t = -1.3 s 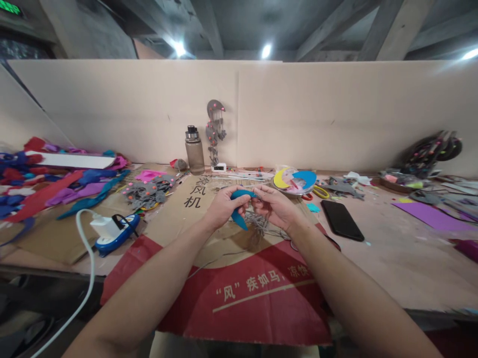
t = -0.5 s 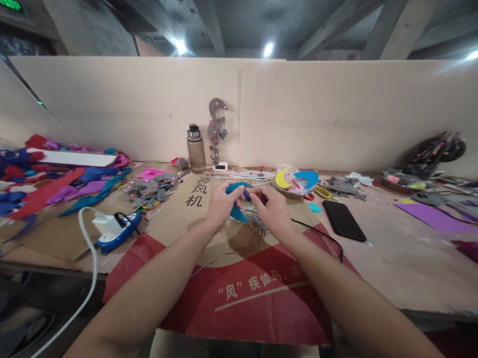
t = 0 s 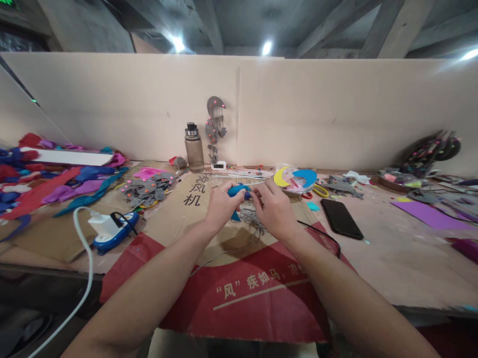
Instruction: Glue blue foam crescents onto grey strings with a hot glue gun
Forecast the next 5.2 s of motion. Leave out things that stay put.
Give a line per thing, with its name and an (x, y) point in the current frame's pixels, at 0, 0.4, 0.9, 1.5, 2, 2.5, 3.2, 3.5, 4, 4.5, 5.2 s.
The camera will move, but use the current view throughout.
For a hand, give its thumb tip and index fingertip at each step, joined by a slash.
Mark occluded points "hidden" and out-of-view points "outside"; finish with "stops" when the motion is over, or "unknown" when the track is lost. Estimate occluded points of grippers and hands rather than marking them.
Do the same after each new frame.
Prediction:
left hand: (245, 191)/(240, 195) (249, 194)/(248, 195) (251, 196)/(249, 196) (247, 190)/(242, 192) (245, 191)/(239, 196) (252, 197)/(249, 197) (249, 193)/(246, 195) (246, 190)/(241, 193) (248, 195)/(244, 199) (252, 199)/(249, 199) (245, 190)/(241, 193)
right hand: (254, 193)/(251, 196) (259, 189)/(255, 192) (257, 188)/(263, 195) (250, 190)/(253, 196) (249, 198)/(246, 199) (260, 187)/(258, 190) (249, 196)/(254, 199) (249, 197)/(246, 202) (256, 191)/(251, 194) (256, 189)/(257, 194) (248, 199)/(245, 203)

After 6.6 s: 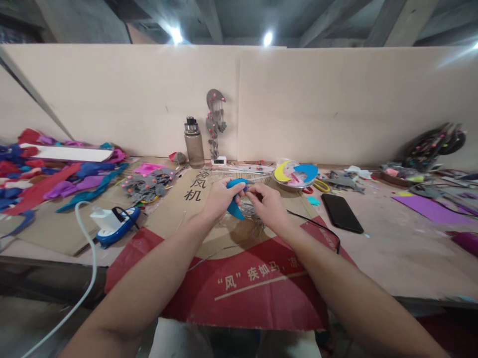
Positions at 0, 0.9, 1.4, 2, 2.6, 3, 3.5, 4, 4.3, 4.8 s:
left hand: (246, 185)/(242, 188) (254, 194)/(249, 195) (249, 188)/(245, 191) (245, 187)/(240, 192) (253, 197)/(250, 199) (255, 196)/(252, 196) (246, 188)/(242, 192) (248, 193)/(246, 195) (252, 195)/(249, 197) (249, 189)/(243, 191)
right hand: (248, 194)/(246, 198) (255, 184)/(257, 188) (249, 192)/(251, 195) (248, 194)/(245, 199) (260, 184)/(259, 188) (255, 189)/(260, 194) (249, 196)/(246, 199) (257, 188)/(254, 192) (256, 187)/(256, 191) (249, 191)/(254, 195)

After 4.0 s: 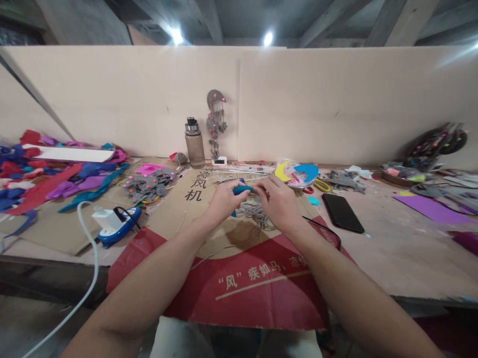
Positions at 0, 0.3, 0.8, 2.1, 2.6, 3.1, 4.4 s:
right hand: (258, 187)/(255, 192) (256, 187)/(257, 191) (250, 191)/(254, 195) (253, 192)/(258, 195) (247, 193)/(248, 198) stops

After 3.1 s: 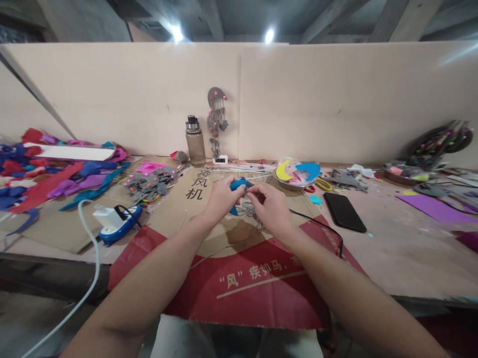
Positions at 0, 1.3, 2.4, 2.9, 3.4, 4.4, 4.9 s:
blue foam crescent: (235, 194) (235, 199) (238, 199) (236, 198) (236, 193) (236, 201) (237, 204)
tangled grey string: (251, 211) (255, 214) (259, 209) (258, 214) stops
left hand: (244, 188)/(242, 190) (246, 188)/(243, 191) (253, 197)/(252, 196) (252, 188)/(252, 186) (249, 185)/(247, 188) (251, 188)/(251, 193) (256, 192)/(253, 196)
right hand: (250, 194)/(247, 197) (249, 195)/(249, 199) (257, 186)/(257, 190) (250, 194)/(252, 201) (259, 182)/(254, 183) (261, 180)/(258, 196) (254, 186)/(257, 199)

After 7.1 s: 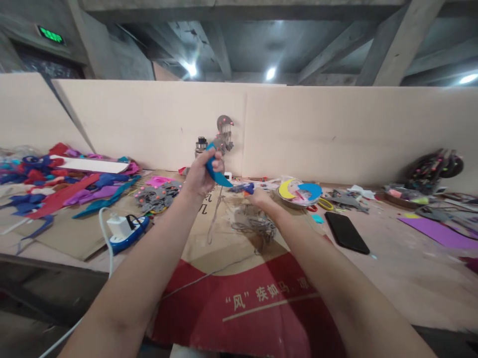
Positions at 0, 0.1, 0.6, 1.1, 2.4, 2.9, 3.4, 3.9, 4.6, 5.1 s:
blue foam crescent: (212, 170) (219, 183) (237, 197) (236, 205) stops
dark blue hot glue gun: (244, 188) (257, 176) (280, 179) (287, 188) (283, 191) stops
left hand: (211, 145)/(213, 150) (225, 160)/(224, 166) (241, 183)/(239, 185) (244, 188)/(241, 190) stops
right hand: (251, 195)/(251, 193) (257, 193)/(258, 189) (278, 191)/(280, 186) (280, 197)/(280, 199) (276, 200)/(276, 204) stops

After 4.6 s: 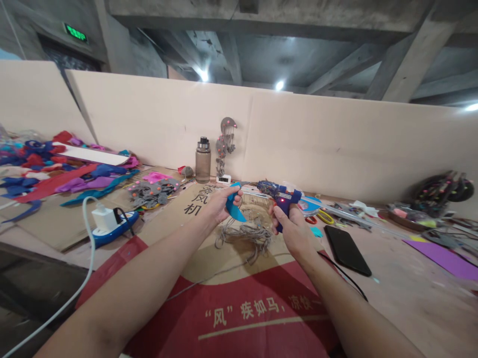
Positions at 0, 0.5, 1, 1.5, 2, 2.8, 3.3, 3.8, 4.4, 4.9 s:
dark blue hot glue gun: (282, 196) (282, 196) (282, 196) (282, 196) (282, 196) (279, 197) (261, 195) (253, 199) (243, 205) (243, 205)
right hand: (274, 205)/(275, 211) (274, 206)/(275, 211) (274, 205)/(275, 211) (274, 206)/(275, 211) (274, 206)/(274, 211) (272, 207)/(273, 212) (257, 201)/(259, 204) unknown

